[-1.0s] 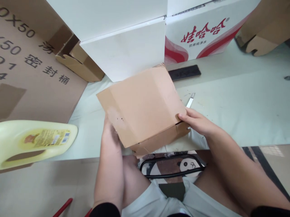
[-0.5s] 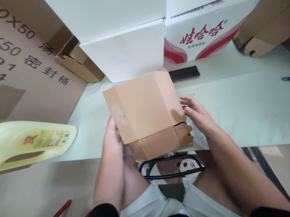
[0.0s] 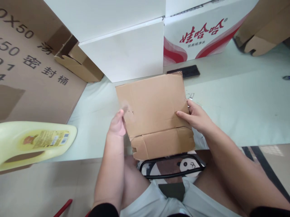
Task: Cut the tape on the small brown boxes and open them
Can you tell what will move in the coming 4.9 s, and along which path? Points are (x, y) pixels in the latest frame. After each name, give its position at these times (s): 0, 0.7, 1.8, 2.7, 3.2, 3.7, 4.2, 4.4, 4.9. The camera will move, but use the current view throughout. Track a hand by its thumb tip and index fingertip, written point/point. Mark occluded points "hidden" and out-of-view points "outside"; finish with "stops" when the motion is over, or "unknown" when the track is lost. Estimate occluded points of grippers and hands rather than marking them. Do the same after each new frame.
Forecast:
flattened brown cardboard box: (155, 113) (154, 113) (157, 86) (275, 11) (240, 40) stops
left hand: (124, 107)/(131, 107) (136, 114)/(133, 106) (129, 101)/(126, 101) (131, 104)/(130, 106) (128, 105)/(128, 107) (128, 105)/(127, 107) (111, 92)/(110, 96) (100, 81)/(96, 78) (85, 75)/(72, 62)
right hand: (174, 112)/(175, 104) (173, 112)/(175, 104) (173, 114)/(170, 106) (266, 36)/(277, 29) (200, 87)/(203, 78) (166, 119)/(164, 119) stops

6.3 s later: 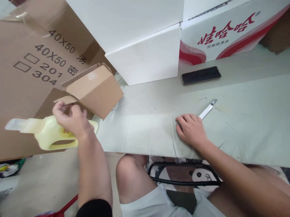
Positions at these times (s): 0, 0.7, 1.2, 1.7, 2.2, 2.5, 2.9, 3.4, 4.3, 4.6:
small brown cardboard box: (94, 92) (100, 99) (147, 85) (161, 94) (179, 85) (181, 87) (173, 93) (171, 93) stops
left hand: (79, 110)/(63, 103) (63, 113)/(57, 115) (104, 93)/(100, 94) (116, 100)/(115, 103) (141, 115)/(143, 97) (157, 116)/(142, 96) (154, 107)/(136, 100) (151, 109)/(138, 93) (149, 112)/(137, 98) (143, 110)/(135, 101)
right hand: (178, 124)/(178, 122) (178, 124)/(177, 122) (187, 123)/(188, 93) (185, 120)/(194, 80) (216, 90)/(190, 86) (217, 88)/(191, 87) (203, 104)/(187, 96) (193, 100)/(191, 89) (204, 100)/(197, 97) (192, 110)/(200, 92)

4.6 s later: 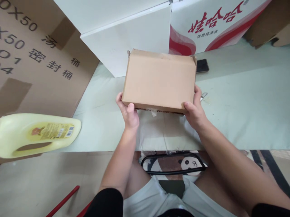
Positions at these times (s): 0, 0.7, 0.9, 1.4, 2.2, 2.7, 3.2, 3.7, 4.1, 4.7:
small brown cardboard box: (159, 82) (153, 90) (156, 92) (156, 93) (157, 95) (159, 102) (162, 96) (159, 94) (158, 96) (161, 100)
left hand: (130, 104)/(122, 94) (139, 114)/(135, 102) (141, 120)/(140, 109) (106, 102)/(110, 84) (106, 98)/(119, 95) (118, 118)/(127, 97) (119, 116)/(134, 99) (108, 114)/(133, 97) (132, 103)/(121, 86) (135, 101)/(138, 94)
right hand: (182, 103)/(189, 85) (172, 118)/(184, 85) (172, 117)/(180, 90) (175, 115)/(181, 89) (185, 118)/(183, 113) (202, 109)/(195, 95) (190, 111)/(198, 76) (180, 105)/(181, 90) (180, 111)/(189, 83) (186, 110)/(182, 94)

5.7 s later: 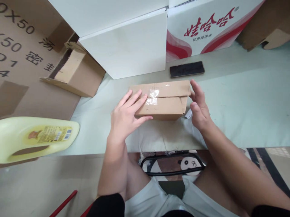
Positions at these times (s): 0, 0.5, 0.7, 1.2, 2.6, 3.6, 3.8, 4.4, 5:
small brown cardboard box: (159, 100) (138, 88) (147, 94) (164, 95) (151, 107) (158, 114) (160, 117) (162, 118) (168, 117)
white utility knife: (189, 113) (189, 113) (189, 113) (189, 113) (189, 113) (189, 113) (189, 113) (189, 113) (197, 102)
left hand: (154, 118)/(148, 96) (116, 104)/(121, 100) (125, 98)/(134, 99) (148, 103)/(153, 104) (154, 115)/(155, 102) (148, 122)/(147, 107) (152, 126)/(151, 111) (155, 129)/(159, 112) (159, 123)/(161, 111)
right hand: (189, 106)/(192, 83) (168, 114)/(165, 95) (166, 117)/(162, 94) (175, 110)/(176, 88) (161, 136)/(156, 115) (178, 107)/(169, 100) (173, 113)/(167, 102) (167, 117)/(157, 117) (188, 110)/(190, 110)

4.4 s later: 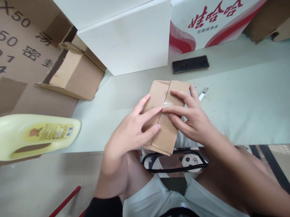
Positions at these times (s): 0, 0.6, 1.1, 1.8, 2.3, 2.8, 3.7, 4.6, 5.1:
small brown cardboard box: (165, 115) (171, 113) (178, 111) (172, 111) stops
white utility knife: (202, 95) (200, 98) (260, 74) (205, 131) (200, 131) (198, 131) (201, 133) (204, 135) (199, 133)
left hand: (159, 125)/(162, 108) (163, 119)/(164, 107) (174, 119)/(173, 105) (173, 120)/(170, 107) stops
right hand: (170, 113)/(160, 113) (191, 107)/(193, 106) (229, 95)/(247, 79) (185, 116)/(182, 112) (182, 117)/(179, 115) (182, 117)/(178, 114) (184, 119)/(180, 117) (185, 120)/(181, 117) (181, 118)/(178, 116)

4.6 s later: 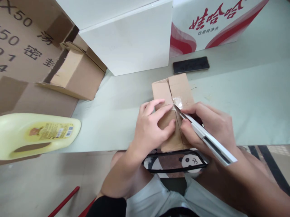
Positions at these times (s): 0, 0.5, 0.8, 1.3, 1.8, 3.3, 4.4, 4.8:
white utility knife: (205, 135) (201, 133) (204, 138) (230, 143) (242, 109) (200, 95) (201, 92) (201, 92)
left hand: (172, 119)/(172, 106) (172, 119)/(173, 106) (172, 119)/(172, 106) (171, 119)/(171, 107) (169, 119)/(173, 106) (168, 119)/(168, 115) (169, 119)/(167, 103) (169, 119)/(172, 108)
right hand: (186, 120)/(182, 117) (182, 118)/(179, 116) (184, 121)/(180, 119) (201, 123)/(199, 119) (227, 91)/(227, 83) (198, 102)/(196, 93) (191, 105)/(190, 97) (190, 106)/(188, 99)

